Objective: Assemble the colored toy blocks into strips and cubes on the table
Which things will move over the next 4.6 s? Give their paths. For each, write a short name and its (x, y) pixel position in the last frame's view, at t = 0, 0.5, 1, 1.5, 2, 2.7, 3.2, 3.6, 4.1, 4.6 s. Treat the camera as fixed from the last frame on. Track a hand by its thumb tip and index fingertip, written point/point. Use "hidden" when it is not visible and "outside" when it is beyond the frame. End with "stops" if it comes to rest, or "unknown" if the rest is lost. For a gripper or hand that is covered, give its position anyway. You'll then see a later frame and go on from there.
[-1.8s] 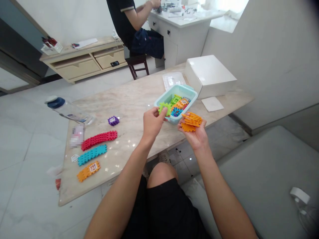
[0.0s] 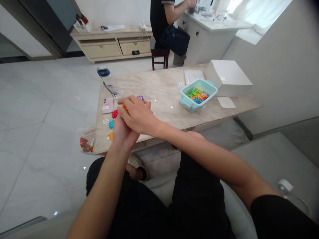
bunch of orange toy tiles: (124, 107) (120, 112) (112, 113) (124, 113) (122, 110) (122, 110) (124, 113) stops
left hand: (128, 102)/(141, 96) (116, 106)/(123, 104) (111, 109)/(113, 105) (120, 108)/(125, 105) (117, 105)/(126, 105) (117, 104)/(127, 105) (119, 103)/(128, 103) (125, 106)/(128, 103) (127, 107)/(132, 108) (126, 106)/(132, 107)
right hand: (118, 107)/(118, 104) (115, 103)/(118, 111) (106, 111)/(111, 101) (121, 122)/(118, 107) (116, 119)/(116, 106) (116, 113)/(119, 107) (121, 121)/(117, 107) (124, 118)/(116, 107) (125, 120)/(120, 109) (125, 120)/(119, 108)

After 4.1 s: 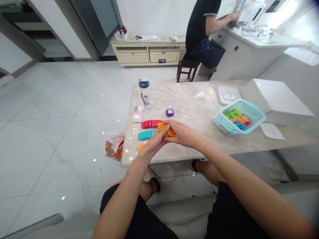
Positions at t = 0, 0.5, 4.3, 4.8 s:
bunch of orange toy tiles: (167, 131) (164, 128) (183, 129) (182, 130)
right hand: (164, 139)/(161, 126) (162, 137)/(158, 124) (172, 134)/(173, 124) (171, 134)/(172, 125)

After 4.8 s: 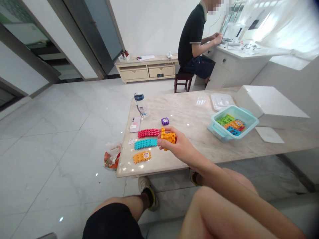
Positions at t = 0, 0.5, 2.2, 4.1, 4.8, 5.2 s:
bunch of orange toy tiles: (168, 137) (173, 132) (156, 143) (152, 140) (150, 145) (146, 144)
right hand: (156, 141)/(160, 133) (162, 137)/(167, 127) (155, 159)/(151, 131) (181, 141)/(150, 130) (150, 150)/(149, 138) (145, 151)/(144, 139)

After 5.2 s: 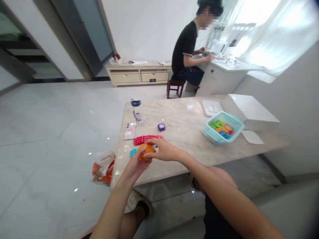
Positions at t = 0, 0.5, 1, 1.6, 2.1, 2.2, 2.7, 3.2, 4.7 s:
bunch of orange toy tiles: (147, 152) (156, 152) (155, 152) (143, 148) (130, 148) (128, 149) (134, 150) (156, 153) (131, 152)
orange square toy tile: hidden hidden hidden (162, 145) (148, 163) (147, 164) (145, 165) hidden hidden
left hand: (148, 146)/(148, 147) (160, 148)/(161, 149) (158, 147)/(160, 147) (146, 142)/(147, 144) (131, 140)/(134, 143) (130, 140)/(133, 144) (136, 143)/(139, 147) (163, 150)/(163, 152) (137, 142)/(135, 148)
right hand: (146, 160)/(144, 147) (160, 157)/(158, 144) (158, 157)/(155, 144) (160, 151)/(159, 141) (150, 169)/(146, 161) (148, 170)/(145, 163) (147, 158)/(145, 147) (159, 158)/(157, 147) (153, 169)/(149, 162)

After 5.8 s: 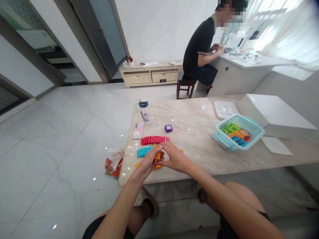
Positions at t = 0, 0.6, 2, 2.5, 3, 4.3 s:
bunch of orange toy tiles: (158, 156) (156, 157) (162, 155) (164, 157) (163, 160) (161, 151)
right hand: (156, 163)/(156, 152) (160, 159)/(154, 148) (159, 163)/(155, 146) (160, 163)/(157, 150) (160, 167)/(156, 155) (161, 160)/(159, 145)

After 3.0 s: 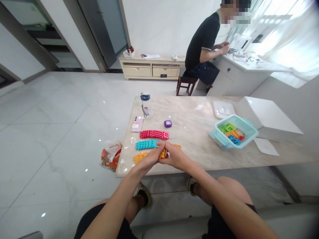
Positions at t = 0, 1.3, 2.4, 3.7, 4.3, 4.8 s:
bunch of orange toy tiles: (162, 153) (161, 145) (157, 143) (151, 140) (148, 138) (148, 139)
orange toy tile with white center: hidden hidden hidden (176, 142) (170, 155) (161, 155)
right hand: (159, 160)/(156, 149) (161, 153)/(159, 139) (158, 152)/(157, 138) (172, 148)/(171, 138) (170, 160)/(168, 152) (162, 163)/(160, 153)

